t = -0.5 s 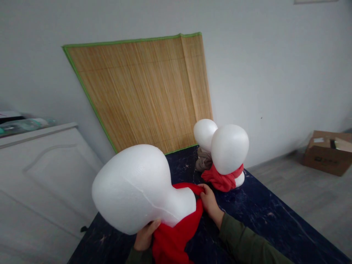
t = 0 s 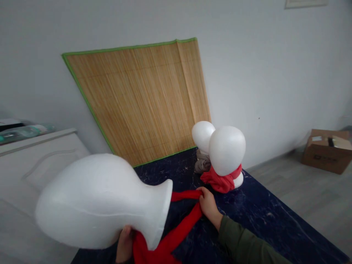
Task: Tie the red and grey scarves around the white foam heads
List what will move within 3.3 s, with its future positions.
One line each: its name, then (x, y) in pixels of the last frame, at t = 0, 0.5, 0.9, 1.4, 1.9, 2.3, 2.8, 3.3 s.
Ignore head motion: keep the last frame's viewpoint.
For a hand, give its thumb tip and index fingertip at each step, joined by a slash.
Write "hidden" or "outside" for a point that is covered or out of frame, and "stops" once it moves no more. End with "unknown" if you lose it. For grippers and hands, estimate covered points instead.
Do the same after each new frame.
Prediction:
white foam head: (102, 203) (114, 173) (116, 173) (113, 175) stops
dark red knitted scarf: (172, 238) (166, 233) (164, 230) (164, 238) (159, 235) (165, 211) (167, 217) (162, 217)
left hand: (129, 223)/(138, 211) (137, 182)/(121, 181) (135, 183)/(116, 185) (151, 211)/(142, 206) (139, 199)/(142, 195) (138, 158)/(141, 155) unknown
right hand: (203, 198)/(195, 192) (194, 214)/(184, 213) (186, 215)/(184, 211) (188, 211)/(184, 206) (190, 222)/(181, 217) (184, 234)/(175, 215) (179, 230)/(170, 221) (176, 244)/(172, 243)

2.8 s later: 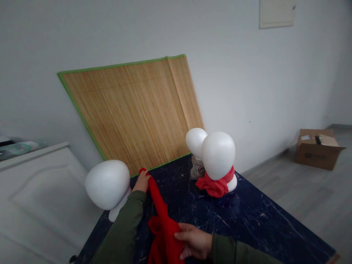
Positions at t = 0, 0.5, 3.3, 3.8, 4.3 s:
dark red knitted scarf: (162, 227) (157, 229) (144, 184) stops
white foam head: (218, 157) (218, 157) hidden hidden (74, 255)
coral red scarf: (215, 185) (215, 185) hidden hidden (164, 221)
right hand: (174, 240)/(166, 231) (172, 256)/(168, 256) unknown

